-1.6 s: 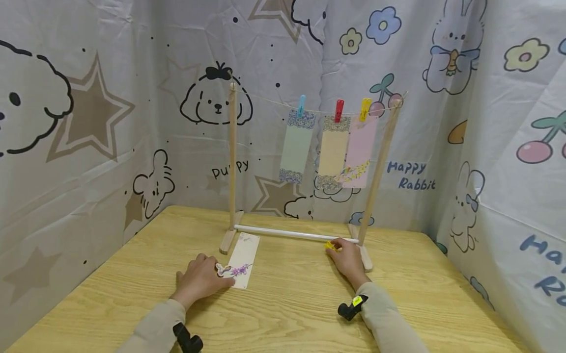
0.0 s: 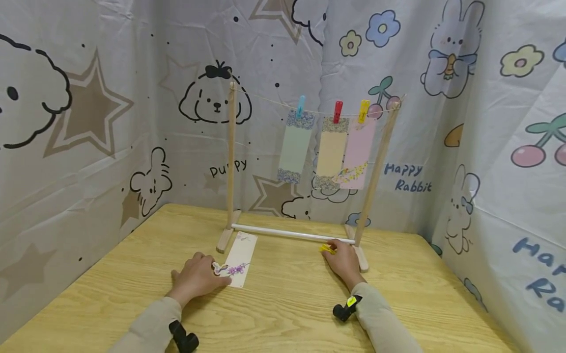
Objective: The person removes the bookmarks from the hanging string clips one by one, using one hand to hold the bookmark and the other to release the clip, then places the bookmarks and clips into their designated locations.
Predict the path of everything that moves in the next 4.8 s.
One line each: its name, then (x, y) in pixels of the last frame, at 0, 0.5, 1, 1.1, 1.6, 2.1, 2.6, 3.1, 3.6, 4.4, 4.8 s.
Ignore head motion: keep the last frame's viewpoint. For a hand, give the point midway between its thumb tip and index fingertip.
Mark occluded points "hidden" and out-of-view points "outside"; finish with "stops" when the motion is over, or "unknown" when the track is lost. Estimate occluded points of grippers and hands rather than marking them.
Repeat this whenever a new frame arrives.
left hand: (224, 270) (224, 271) (224, 271) (224, 271) (224, 271) (225, 271) (225, 271) (224, 267) (226, 261) (232, 260) (235, 253)
right hand: (322, 245) (322, 245) (322, 245) (322, 245) (322, 245) (321, 244) (319, 244) (319, 244) (322, 245) (323, 237) (328, 229)

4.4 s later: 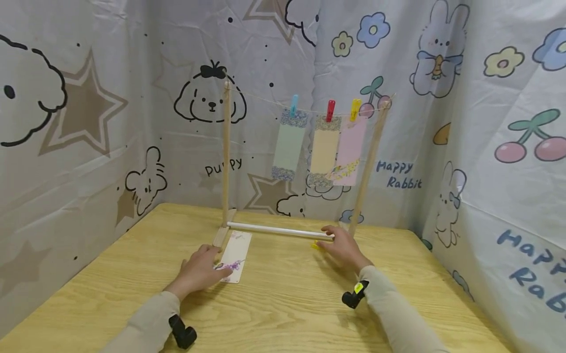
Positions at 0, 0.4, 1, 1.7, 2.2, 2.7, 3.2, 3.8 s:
left hand: (228, 257) (231, 250) (235, 240) (238, 226) (247, 221) (249, 216) (247, 210) (253, 206)
right hand: (318, 234) (322, 225) (325, 216) (326, 200) (326, 189) (326, 178) (326, 167) (331, 159)

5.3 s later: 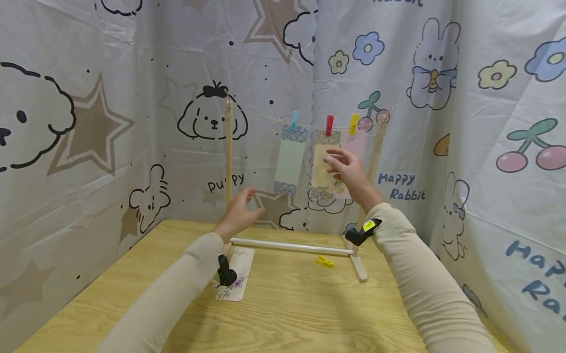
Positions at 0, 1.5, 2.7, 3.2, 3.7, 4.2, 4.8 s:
left hand: (262, 199) (277, 184) (278, 186) (274, 190) stops
right hand: (325, 154) (303, 121) (290, 115) (290, 117) (291, 116) (296, 118) (299, 118)

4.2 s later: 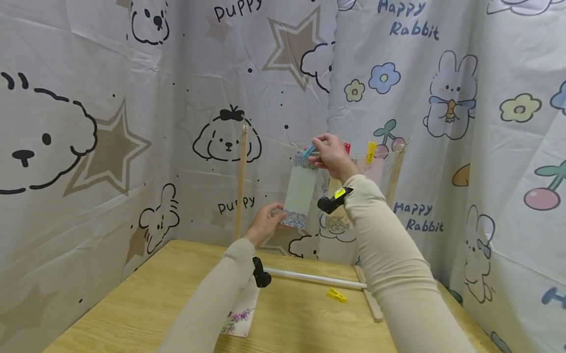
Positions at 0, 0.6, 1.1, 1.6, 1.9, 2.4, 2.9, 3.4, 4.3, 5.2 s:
light blue clothespin: (308, 152) (309, 150) (313, 145) (313, 144) (314, 142) (316, 144) (319, 149) (322, 153) (321, 162) (321, 169)
right hand: (312, 141) (315, 142) (322, 139) (321, 137) (322, 135) (323, 136) (324, 138) (328, 142) (324, 150) (325, 158)

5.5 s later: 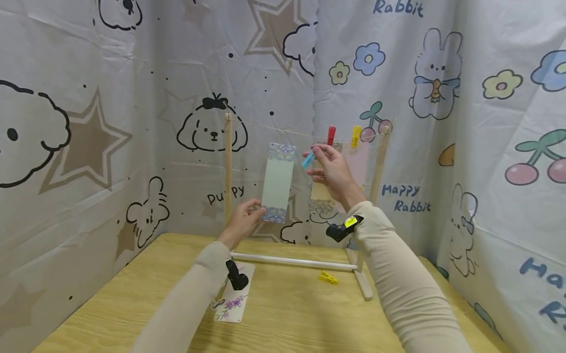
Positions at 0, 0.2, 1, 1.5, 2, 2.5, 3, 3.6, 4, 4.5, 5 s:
green bookmark with blue floral ends: (278, 182) (279, 184) (282, 190) (276, 199) (272, 208) (264, 217) (258, 226) (255, 232) (250, 239) (256, 244) (255, 246)
light blue clothespin: (309, 160) (309, 161) (317, 181) (319, 187) (322, 199) (317, 210) (319, 221) (324, 234) (328, 241) (334, 250) (347, 258)
left hand: (266, 207) (267, 209) (272, 214) (265, 222) (262, 231) (253, 240) (247, 246) (243, 255) (240, 263) (243, 266) (240, 269)
right hand: (311, 149) (313, 151) (320, 167) (320, 174) (322, 185) (316, 196) (317, 207) (321, 218) (326, 224) (337, 234) (346, 242)

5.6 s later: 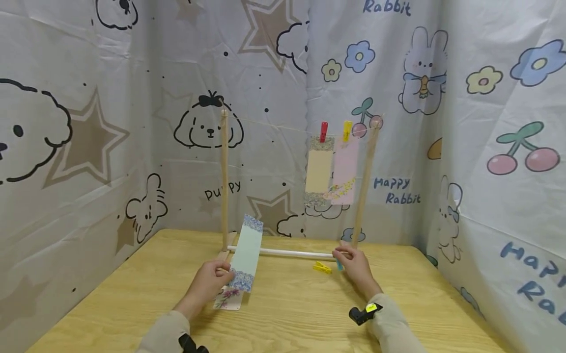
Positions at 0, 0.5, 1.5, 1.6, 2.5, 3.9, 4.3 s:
green bookmark with blue floral ends: (247, 252) (239, 265) (240, 279) (240, 279) (237, 282) stops
left hand: (235, 270) (227, 280) (228, 286) (227, 287) (227, 288) stops
right hand: (332, 247) (333, 254) (334, 257) (334, 257) (335, 259) stops

